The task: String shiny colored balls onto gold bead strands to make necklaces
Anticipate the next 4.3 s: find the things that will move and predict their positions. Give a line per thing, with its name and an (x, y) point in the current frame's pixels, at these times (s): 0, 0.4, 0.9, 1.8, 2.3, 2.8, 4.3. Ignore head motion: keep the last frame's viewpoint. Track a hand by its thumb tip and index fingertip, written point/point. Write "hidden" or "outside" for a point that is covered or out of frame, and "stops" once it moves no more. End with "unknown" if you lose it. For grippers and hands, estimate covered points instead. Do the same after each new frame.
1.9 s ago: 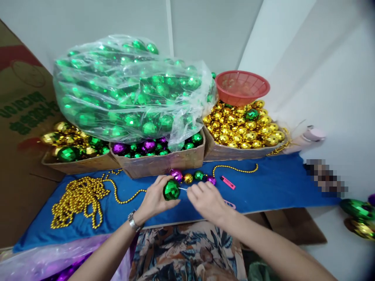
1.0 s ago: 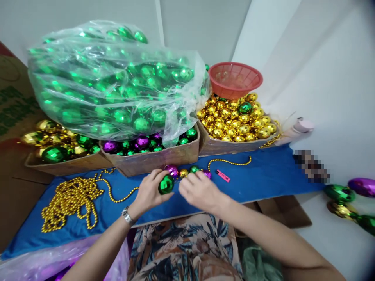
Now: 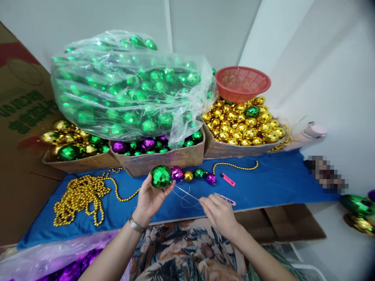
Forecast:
large green faceted ball: (161, 177) (171, 185) (179, 193) (185, 198) (177, 197) (177, 196) (183, 198)
long threaded needle: (187, 194) (189, 195) (192, 200) (194, 200) (185, 200) (186, 201) (178, 191)
small gold spacer bead: hidden hidden hidden hidden (142, 184) (159, 186) hidden
left hand: (153, 172)/(161, 170) (165, 186)/(170, 173) (176, 200)/(176, 177) (120, 173)/(121, 173) (139, 183)/(141, 182) (159, 185)/(160, 182) (172, 186)/(173, 187)
right hand: (204, 203)/(199, 204) (199, 201)/(194, 200) (195, 202)/(190, 205) (195, 200)/(194, 207) (188, 202)/(185, 206) (191, 202)/(188, 206) (187, 196)/(183, 198)

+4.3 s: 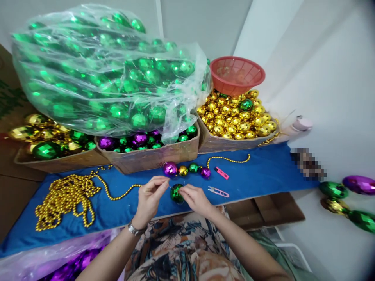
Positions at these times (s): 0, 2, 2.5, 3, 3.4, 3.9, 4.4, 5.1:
large green faceted ball: (178, 194) (157, 188) stops
large gold faceted ball: hidden hidden hidden (61, 144) (118, 165) (150, 171) (159, 177) (161, 182)
long threaded needle: (172, 187) hidden hidden (174, 164) (154, 183) (171, 192) (175, 192) (176, 194)
left hand: (166, 183)/(166, 184) (159, 196)/(161, 179) (75, 148)/(71, 143) (75, 146)/(57, 138) (109, 165)/(113, 157) (143, 169)/(145, 165) (164, 186)/(149, 169) (167, 194)/(151, 175)

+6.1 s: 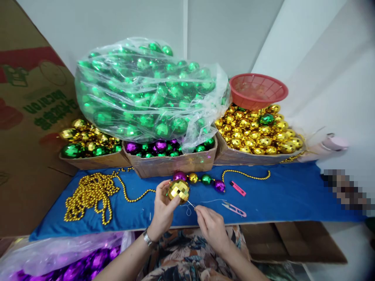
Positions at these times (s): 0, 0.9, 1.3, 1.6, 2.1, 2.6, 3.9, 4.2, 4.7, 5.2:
large gold faceted ball: (179, 191) (169, 187) (173, 191) (177, 192) (179, 197) (187, 201) (184, 200) (186, 200) (194, 201) (195, 212)
long threaded needle: (192, 205) (192, 192) (194, 194) (194, 197) (195, 201) (199, 203) (196, 204) (198, 203) (187, 196) (188, 200)
small gold spacer bead: hidden hidden hidden hidden hidden hidden (166, 189) (173, 192) hidden hidden
left hand: (179, 195)/(169, 182) (173, 194)/(170, 179) (174, 201)/(179, 184) (181, 206)/(174, 177) (183, 212)/(177, 183) (165, 193)/(164, 181) (167, 189)/(167, 185) (174, 193)/(174, 189) (184, 199)/(187, 196) (183, 194)/(185, 192)
right hand: (199, 213)/(193, 211) (214, 202)/(207, 198) (212, 198)/(205, 195) (203, 200)/(197, 201) (203, 205)/(197, 205) (201, 207)/(196, 209) (200, 209)/(196, 211) (201, 209)/(197, 208) (205, 205)/(199, 198) (200, 205)/(194, 204)

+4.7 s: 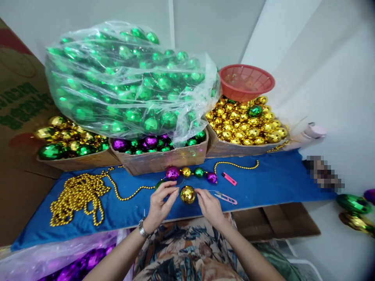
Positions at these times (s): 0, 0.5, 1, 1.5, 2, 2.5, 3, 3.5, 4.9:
large gold faceted ball: (187, 194) (188, 204) (192, 202) (176, 203) (165, 199) stops
large green faceted ball: hidden hidden hidden hidden hidden (84, 143) (139, 175) (157, 182) (179, 191)
long threaded needle: (180, 190) (181, 193) (190, 182) (277, 160) (235, 156) (187, 172) (170, 187) (178, 190) (190, 193)
small gold spacer bead: hidden hidden hidden (199, 197) (181, 200) stops
left hand: (176, 193)/(179, 190) (175, 189)/(177, 186) (194, 205)/(195, 187) (180, 206)/(185, 194) (120, 163)/(122, 160) (97, 142)/(82, 140) (128, 171)/(137, 168) (152, 182)/(156, 169) (130, 168)/(129, 170)
right hand: (199, 197)/(193, 191) (193, 198)/(187, 197) (197, 194)/(192, 192) (271, 172)/(265, 171) (231, 173)/(229, 172) (196, 186)/(191, 183) (186, 195)/(179, 193) (191, 195)/(186, 193) (193, 197)/(188, 199)

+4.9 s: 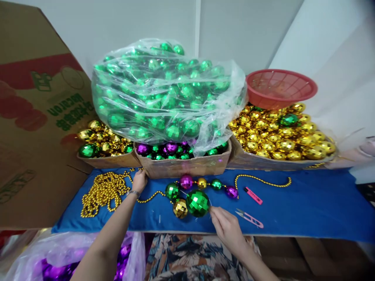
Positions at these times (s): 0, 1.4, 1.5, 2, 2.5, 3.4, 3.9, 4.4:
large green faceted ball: (197, 203) (202, 205) (203, 207) (207, 214) (208, 215) (208, 223) stops
long threaded needle: (210, 208) (213, 211) (214, 212) (199, 203) (194, 200) (216, 208) (201, 209) (192, 220)
left hand: (149, 171)/(148, 172) (194, 197)/(192, 194) (196, 200)/(195, 198) (195, 206)/(197, 206) (177, 185)/(180, 181) (116, 276)/outside (141, 261)/(135, 262) (141, 212)/(143, 194)
right hand: (213, 213)/(207, 214) (215, 214)/(211, 212) (218, 215)/(212, 213) (208, 212)/(202, 211) (209, 212)/(204, 212) (224, 226)/(219, 221) (216, 224)/(208, 220) (212, 231)/(204, 225)

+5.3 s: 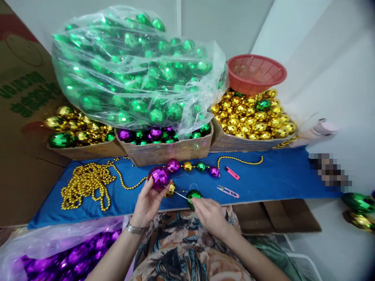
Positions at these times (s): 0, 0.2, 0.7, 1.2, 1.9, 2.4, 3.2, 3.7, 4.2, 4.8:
large purple faceted ball: (158, 179) (168, 184) (172, 187) (169, 187) (169, 189) (169, 189) (151, 176) (157, 180) (170, 187) (171, 196)
long threaded needle: (183, 196) (184, 194) (186, 195) (185, 194) (185, 195) (185, 195) (179, 181) (180, 183) (181, 186) (183, 192)
left hand: (153, 177)/(157, 173) (170, 190)/(159, 175) (175, 196)/(162, 179) (172, 195)/(159, 180) (167, 193)/(160, 181) (167, 193)/(159, 181) (160, 182)/(144, 165) (163, 187)/(164, 175) (173, 196)/(176, 177) (173, 205)/(180, 184)
right hand: (196, 205)/(190, 202) (193, 203)/(188, 200) (193, 200)/(189, 199) (192, 200)/(186, 199) (192, 201)/(187, 200) (193, 201)/(187, 198) (198, 190)/(192, 188) (199, 186)/(193, 184) (191, 188)/(188, 186) (191, 188)/(188, 187)

